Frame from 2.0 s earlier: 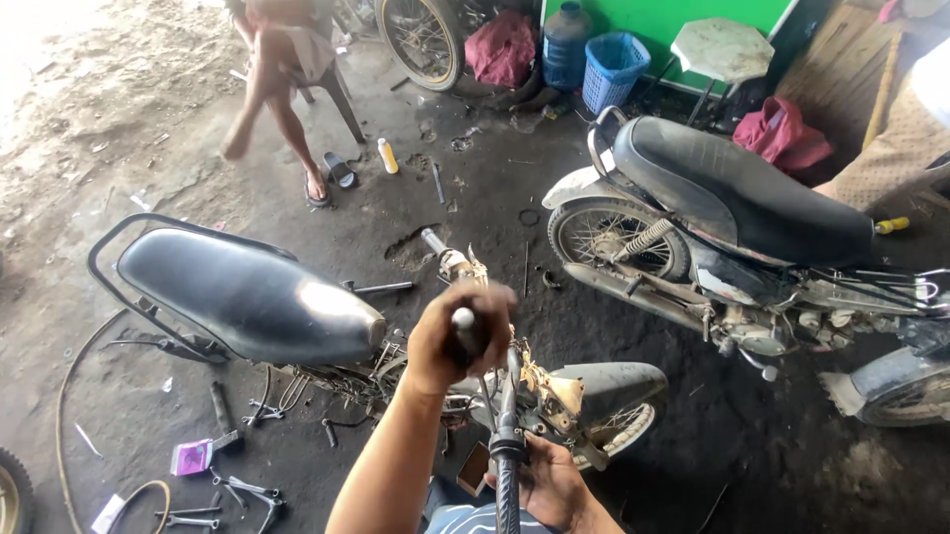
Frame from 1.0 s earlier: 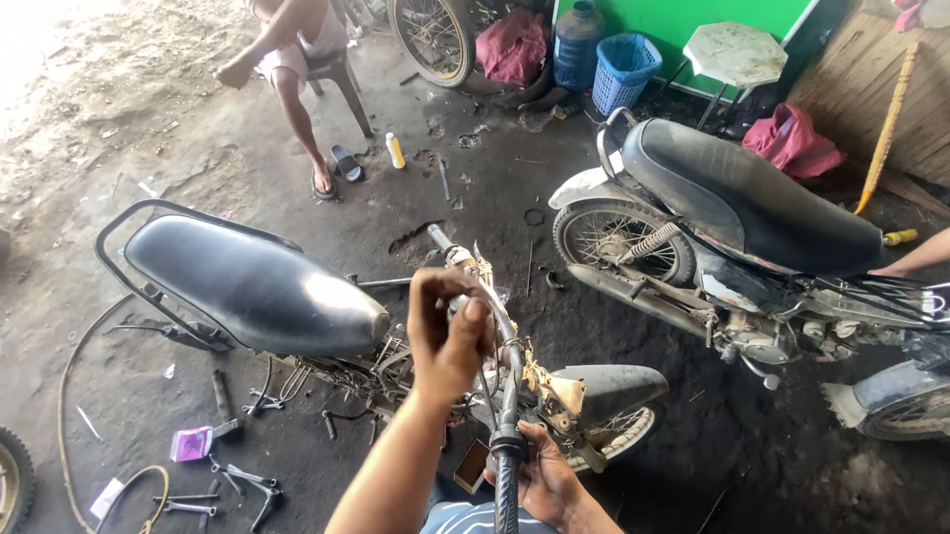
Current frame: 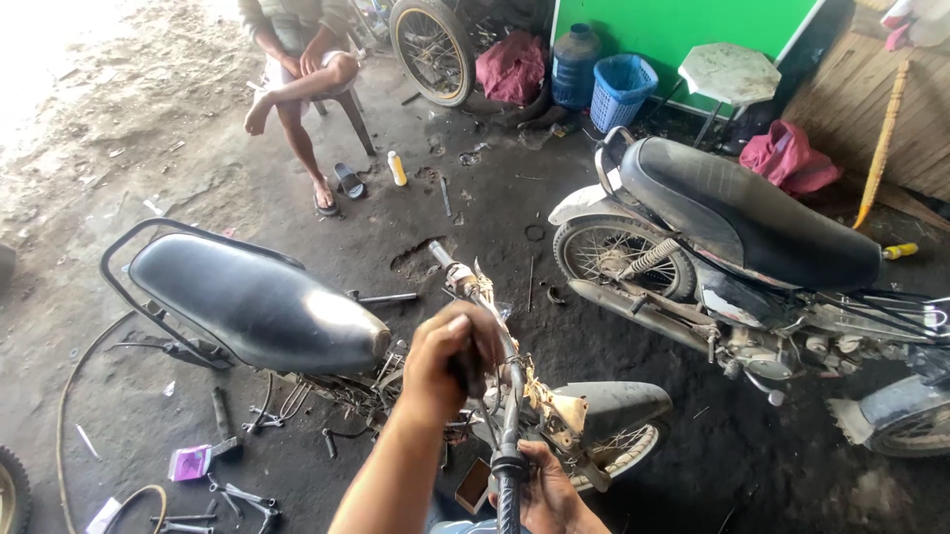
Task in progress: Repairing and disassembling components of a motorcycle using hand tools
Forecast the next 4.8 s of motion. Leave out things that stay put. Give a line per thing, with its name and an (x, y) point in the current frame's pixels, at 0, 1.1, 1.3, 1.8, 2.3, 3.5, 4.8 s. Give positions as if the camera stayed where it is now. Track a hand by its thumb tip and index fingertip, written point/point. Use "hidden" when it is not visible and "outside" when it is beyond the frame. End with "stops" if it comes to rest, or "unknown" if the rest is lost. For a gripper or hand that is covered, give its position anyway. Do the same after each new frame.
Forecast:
long screwdriver with dark handle: (478, 389) (434, 374) (446, 383) (443, 395) (459, 372) (517, 361) (511, 347)
left hand: (463, 322)/(483, 340) (356, 343)/(386, 332) (386, 351)/(402, 367) (388, 363)/(392, 383) (412, 346)/(412, 328) (498, 303)/(523, 296) (525, 325)/(518, 315)
right hand: (520, 444)/(506, 450) (523, 481)/(496, 480) (515, 488)/(494, 490) (512, 487)/(496, 492) (509, 484)/(494, 489) (522, 451)/(504, 462) (523, 441)/(503, 445)

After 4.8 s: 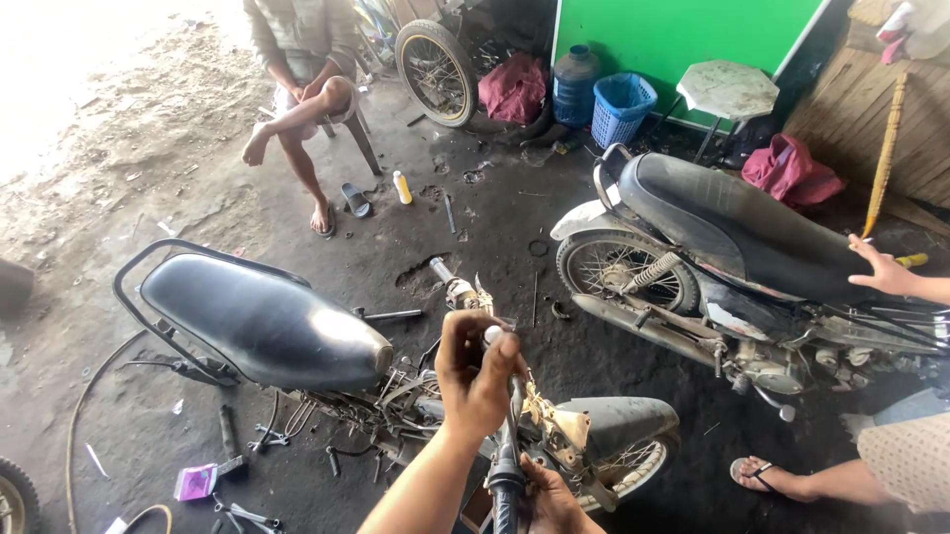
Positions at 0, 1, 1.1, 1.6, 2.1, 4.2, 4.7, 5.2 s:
long screwdriver with dark handle: (497, 360) (508, 391) (491, 386) (507, 391) (505, 417) hidden (507, 368) (500, 376)
left hand: (510, 339)/(505, 329) (505, 334)/(537, 345) (481, 336)/(546, 345) (511, 348)/(522, 335) (499, 329)/(518, 327) (525, 331)/(539, 332) (525, 313)/(538, 337) (512, 312)/(510, 337)

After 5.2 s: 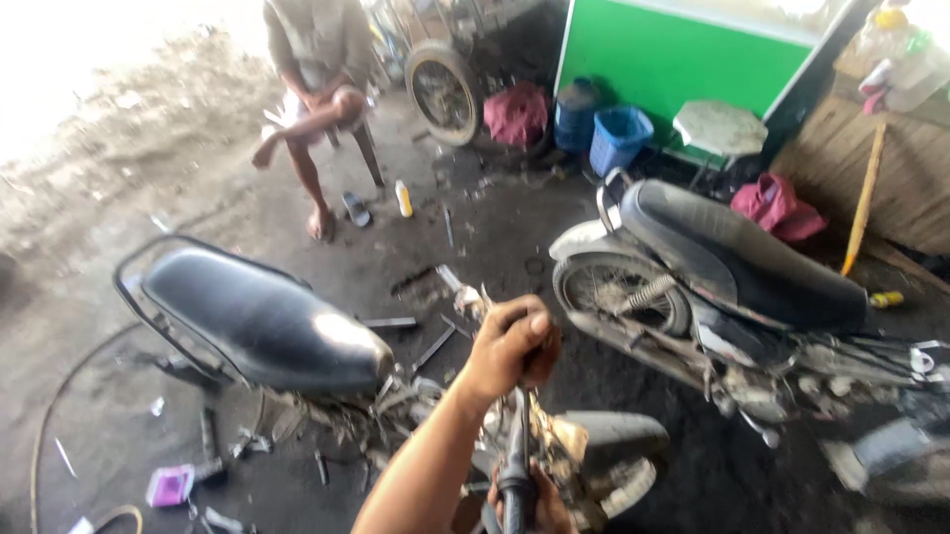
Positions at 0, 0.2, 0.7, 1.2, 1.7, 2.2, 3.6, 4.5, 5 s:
long screwdriver with dark handle: (528, 374) (487, 381) (441, 351) (452, 350) (458, 363) (527, 351) hidden (509, 389) (524, 347)
left hand: (544, 312)/(538, 336) (452, 301)/(459, 308) (397, 303)/(410, 328) (414, 298)/(417, 321) (413, 308)/(418, 333) (526, 311)/(529, 299) (525, 330)/(545, 332) (510, 332)/(509, 355) (547, 323)/(545, 334)
right hand: (536, 459)/(498, 462) (547, 491)/(508, 501) (549, 495)/(510, 487) (545, 496)/(506, 487) (544, 494)/(505, 490) (535, 482)/(498, 491) (532, 472)/(505, 485) (531, 482)/(507, 485) unknown

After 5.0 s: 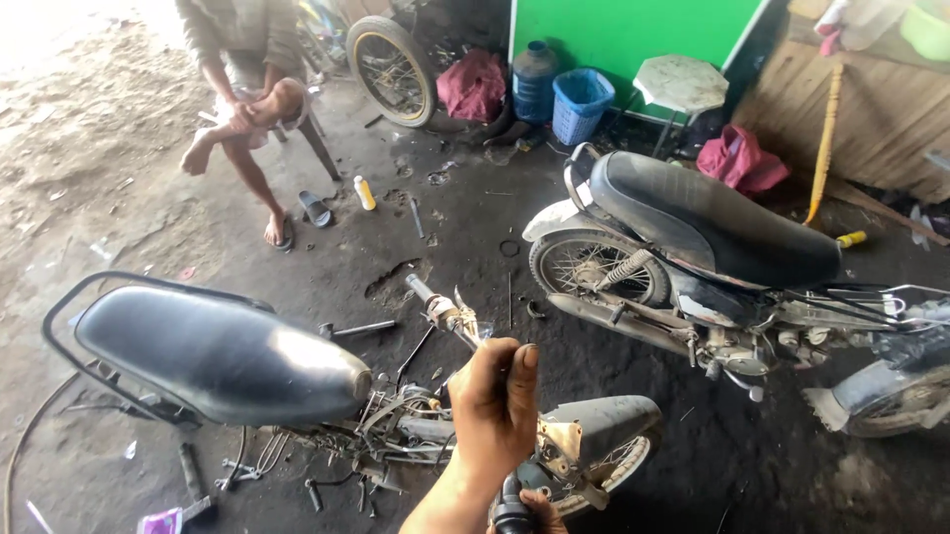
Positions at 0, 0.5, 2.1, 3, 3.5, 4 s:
long screwdriver with dark handle: (502, 383) (472, 440) (579, 397) (463, 413) outside outside
left hand: (525, 354)/(523, 363) (474, 367)/(479, 391) (604, 372)/(591, 374) (413, 374)/(421, 369) outside outside

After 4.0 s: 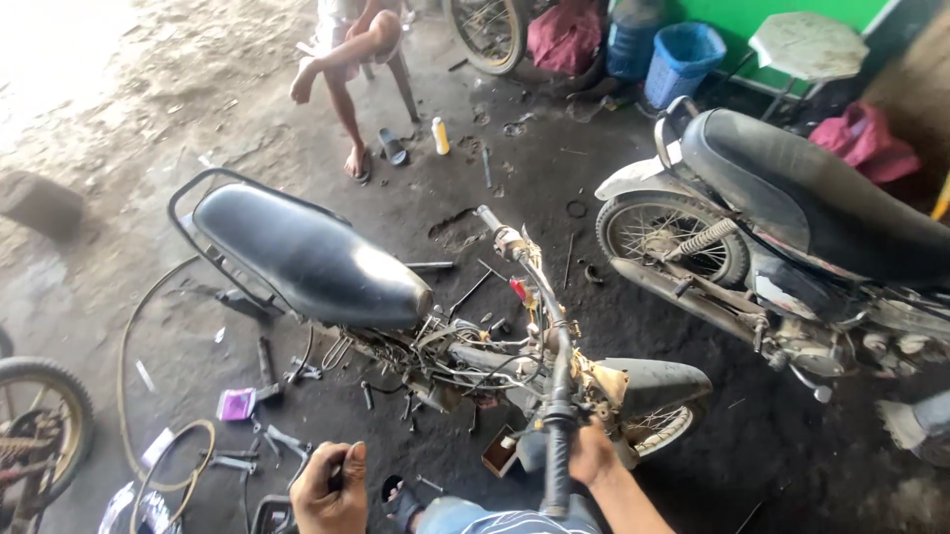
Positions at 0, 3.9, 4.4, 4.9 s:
long screwdriver with dark handle: (335, 478) (408, 392) hidden hidden
black throttle cable: hidden (572, 377) (556, 314) (537, 374)
left hand: (358, 447)/(354, 460) (422, 395)/(429, 383) (510, 334)/(506, 327) (519, 385)/(519, 389)
right hand: (574, 408)/(557, 404) (592, 407)/(591, 395) (569, 352)/(569, 348) (532, 370)/(547, 362)

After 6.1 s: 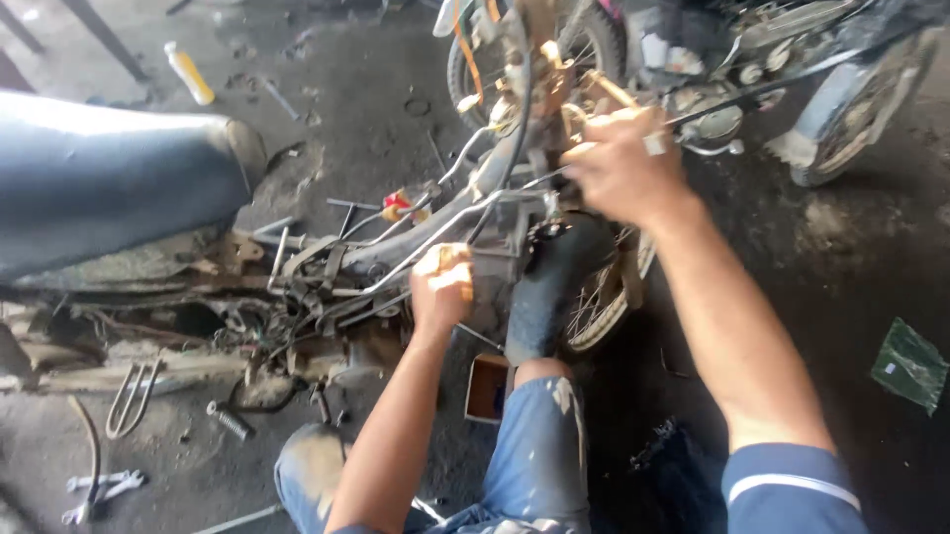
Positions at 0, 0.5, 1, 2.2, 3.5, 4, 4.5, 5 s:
black throttle cable: (546, 178) (545, 159) hidden (553, 164) (571, 91) (581, 102) (592, 115) (593, 50)
left hand: (461, 248)/(465, 252) (479, 239)/(477, 232) (477, 224)/(476, 210) (493, 217)/(492, 202) (512, 227)/(495, 226) (481, 222)/(478, 205) (486, 261)/(487, 263) (493, 265)/(494, 273)
right hand: (559, 178)/(560, 176) (547, 168)/(545, 169) (562, 99)/(556, 112) (610, 151)/(631, 151) (533, 135)/(544, 117) (510, 159)/(530, 156) outside outside

